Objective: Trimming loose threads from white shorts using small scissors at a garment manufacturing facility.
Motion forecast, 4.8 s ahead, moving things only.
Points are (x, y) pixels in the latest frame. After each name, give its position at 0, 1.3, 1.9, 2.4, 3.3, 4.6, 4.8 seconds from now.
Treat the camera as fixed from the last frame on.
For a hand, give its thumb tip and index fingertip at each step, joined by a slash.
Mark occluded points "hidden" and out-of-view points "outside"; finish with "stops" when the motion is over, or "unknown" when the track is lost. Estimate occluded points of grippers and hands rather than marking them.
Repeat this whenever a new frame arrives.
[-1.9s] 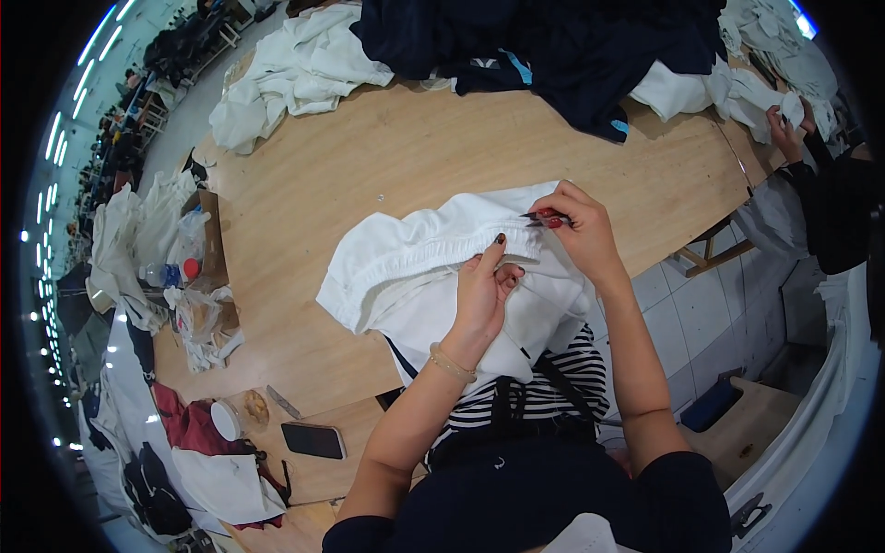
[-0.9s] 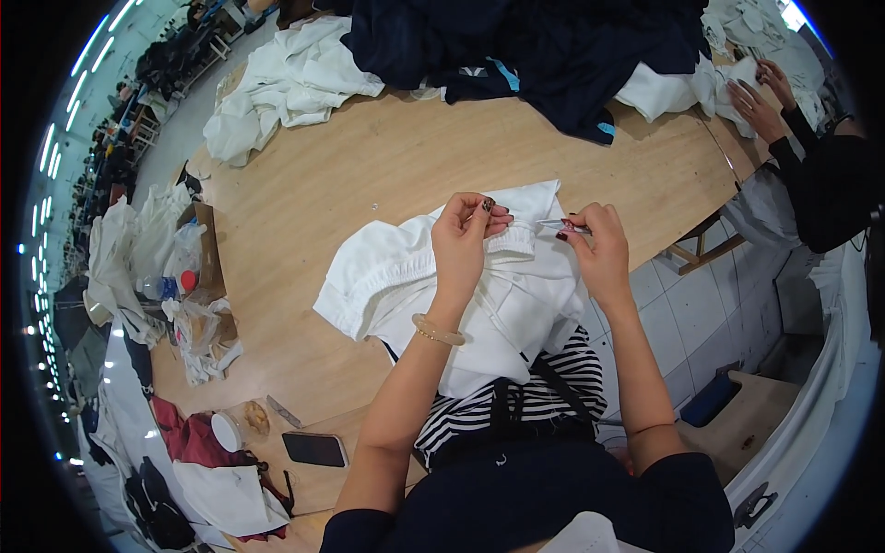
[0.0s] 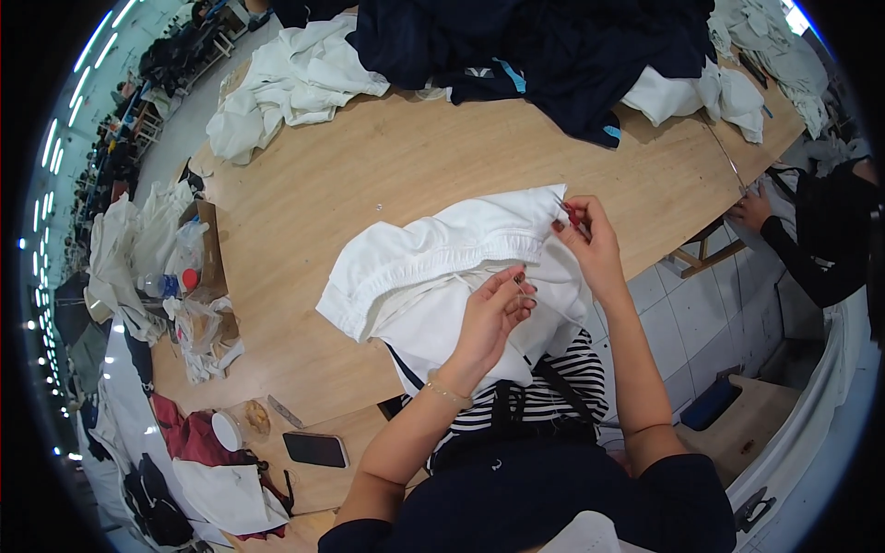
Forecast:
small red-handled thread scissors: (573, 216) (547, 216) (560, 224) (543, 225) (635, 215) (429, 248) (415, 252)
left hand: (514, 279)/(523, 273) (529, 246)/(526, 232) (508, 218)/(507, 222) (507, 220)/(505, 222) (520, 341)/(502, 338) (342, 295)/(344, 290) (356, 290)/(355, 284)
right hand: (556, 229)/(563, 216) (531, 218)/(530, 225) (562, 232)/(569, 225) (547, 232)/(555, 225) (622, 217)/(622, 209) (435, 258)/(448, 241) (420, 264)/(424, 250)

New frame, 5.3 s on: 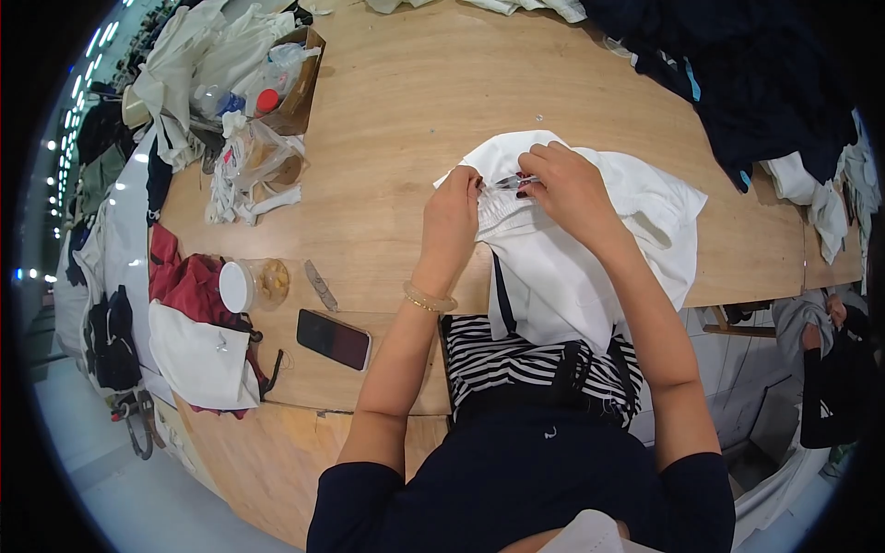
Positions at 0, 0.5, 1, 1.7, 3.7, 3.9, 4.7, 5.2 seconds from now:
white shorts with navy stripes: (574, 242) (573, 239) (577, 239) (582, 237) (761, 91) (786, 108) (770, 97) (792, 75)
small red-handled thread scissors: (519, 181) (512, 182) (506, 182) (713, 254) hidden hidden hidden hidden
left hand: (472, 182)/(473, 178) (479, 194)/(478, 186) (469, 191)/(469, 186) (455, 206)/(456, 193) (604, 211)/(611, 180) (543, 158)/(573, 134) (541, 96)/(553, 86) (662, 102)/(664, 93)
right hand: (531, 186)/(532, 177) (526, 186)/(525, 178) (520, 184)/(522, 175) (694, 247)/(683, 244) unknown

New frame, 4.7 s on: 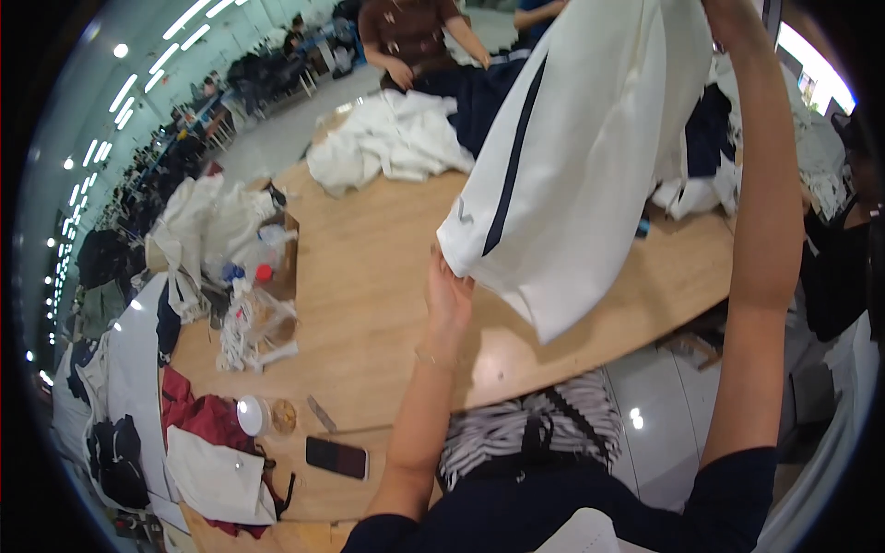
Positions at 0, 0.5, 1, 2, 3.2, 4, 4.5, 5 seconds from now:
white shorts with navy stripes: (574, 166) (595, 129) (532, 147) (517, 293) (521, 297) (517, 293) (526, 275) (526, 275)
small red-handled thread scissors: hidden hidden (691, 49) (620, 277) (725, 270) (666, 291) (570, 323) (577, 300)
blue-green 500,000 dong banknote: hidden hidden hidden hidden (730, 229) (648, 247) (522, 304) (530, 313)
left hand: (445, 247)/(454, 236) (531, 213)/(535, 203) (288, 184)/(307, 167) (395, 309)/(405, 305) (414, 325)/(419, 326) (427, 332)/(429, 329) (510, 313)/(512, 301) (512, 315)/(513, 314)
right hand: outside outside (662, 38)/(650, 2) (609, 280)/(610, 264) (730, 258)/(714, 259) (650, 284)/(650, 290) (539, 331)/(546, 341) (551, 309)/(544, 313)

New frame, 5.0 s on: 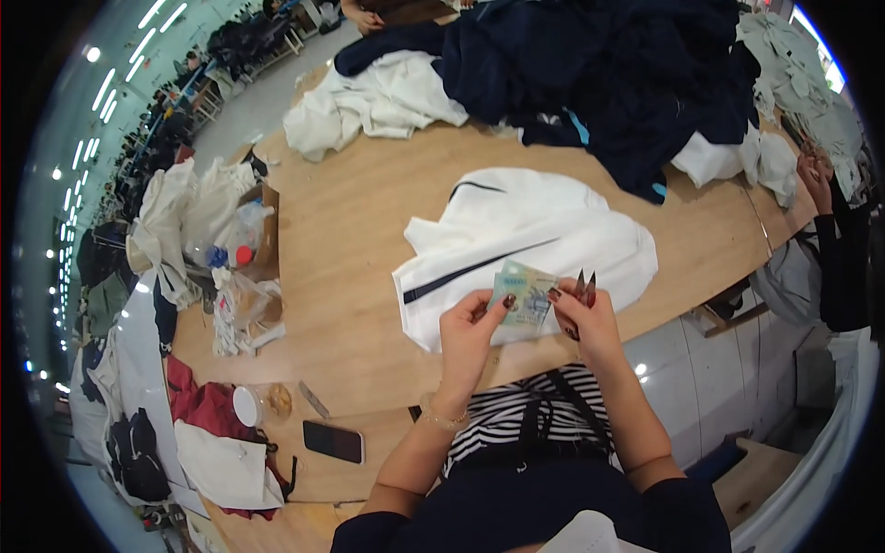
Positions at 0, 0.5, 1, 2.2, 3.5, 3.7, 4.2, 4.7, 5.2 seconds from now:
small red-handled thread scissors: (584, 293) (587, 299) (591, 294) (662, 245) stops
blue-green 500,000 dong banknote: (528, 296) (529, 309) (530, 309) (525, 312) (533, 305) (537, 304) (506, 291) (517, 304) (633, 260)
left hand: (508, 299)/(509, 296) (510, 307)/(510, 318) (509, 309)/(508, 321) (504, 313)/(504, 324) (464, 292)/(485, 302) (486, 299)/(471, 276) (516, 305)/(523, 295) (499, 298)/(517, 291) (505, 312)/(502, 290)
right hand: (553, 293)/(545, 296) (559, 303)/(552, 310) (558, 297)/(554, 304) (560, 297)/(553, 280) (570, 277)/(575, 285) (570, 274)/(576, 286) (554, 288)/(541, 290) (548, 311)/(555, 300) (646, 251)/(647, 240)

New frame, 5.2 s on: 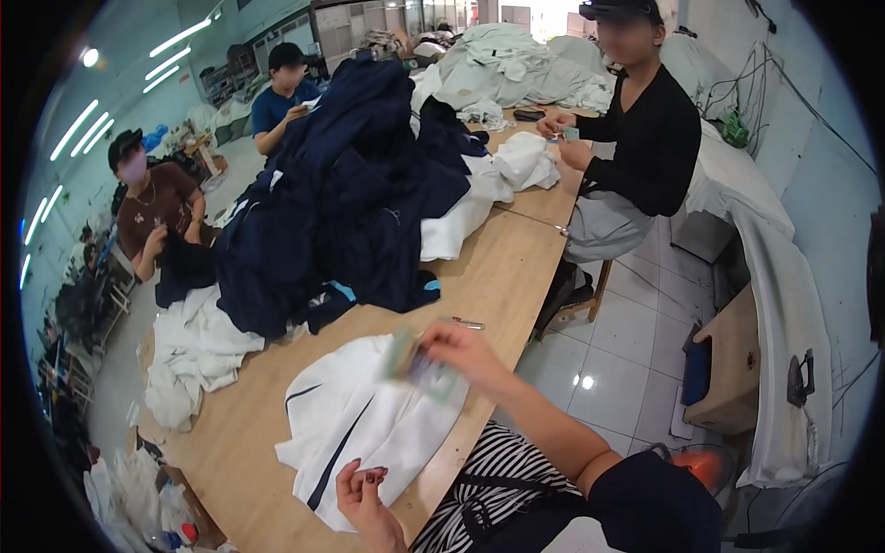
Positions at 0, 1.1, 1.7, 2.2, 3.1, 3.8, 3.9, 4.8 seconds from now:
small red-handled thread scissors: (465, 324) (465, 324) (465, 324) (465, 324) (461, 316) (462, 348) (420, 376) (461, 351)
blue-green 500,000 dong banknote: (422, 368) (502, 246) (521, 230) (534, 207) hidden hidden hidden hidden
right hand: (426, 353)/(420, 346) (525, 275)/(518, 250) (549, 242)/(541, 226) (560, 218)/(551, 209) (473, 311)/(473, 304) (460, 334)/(462, 345) (417, 374)/(412, 377) (474, 344)/(464, 345)

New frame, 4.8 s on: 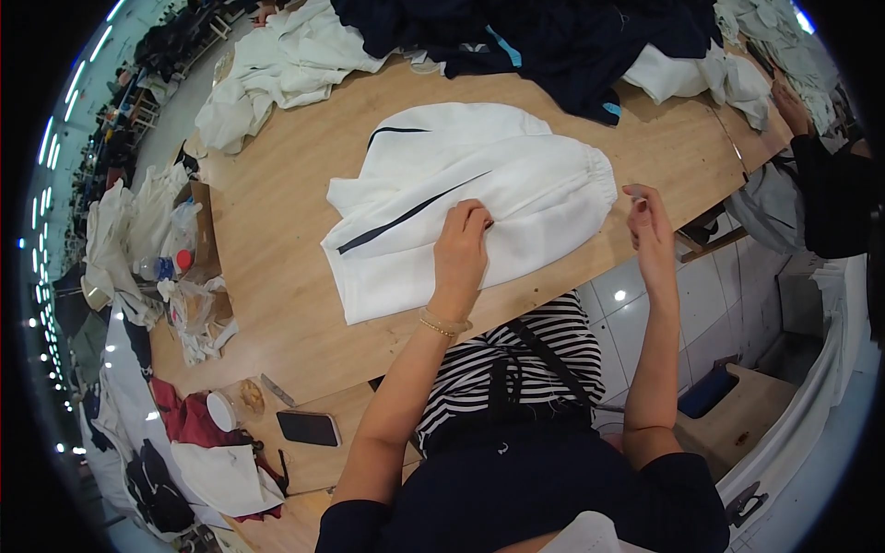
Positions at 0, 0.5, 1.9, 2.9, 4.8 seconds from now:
white shorts with navy stripes: (467, 207) (462, 209) (461, 210) (464, 207) (363, 80)
small red-handled thread scissors: (637, 202) (515, 212) (518, 229) (509, 221) hidden
left hand: (482, 223)/(486, 217) (478, 212)/(481, 208) (490, 238)/(476, 200) (492, 242)/(482, 209) (181, 191)/(168, 179)
right hand: (638, 202)/(626, 195) (523, 218)/(534, 208) (531, 242)/(537, 219) (522, 228)/(511, 213) unknown

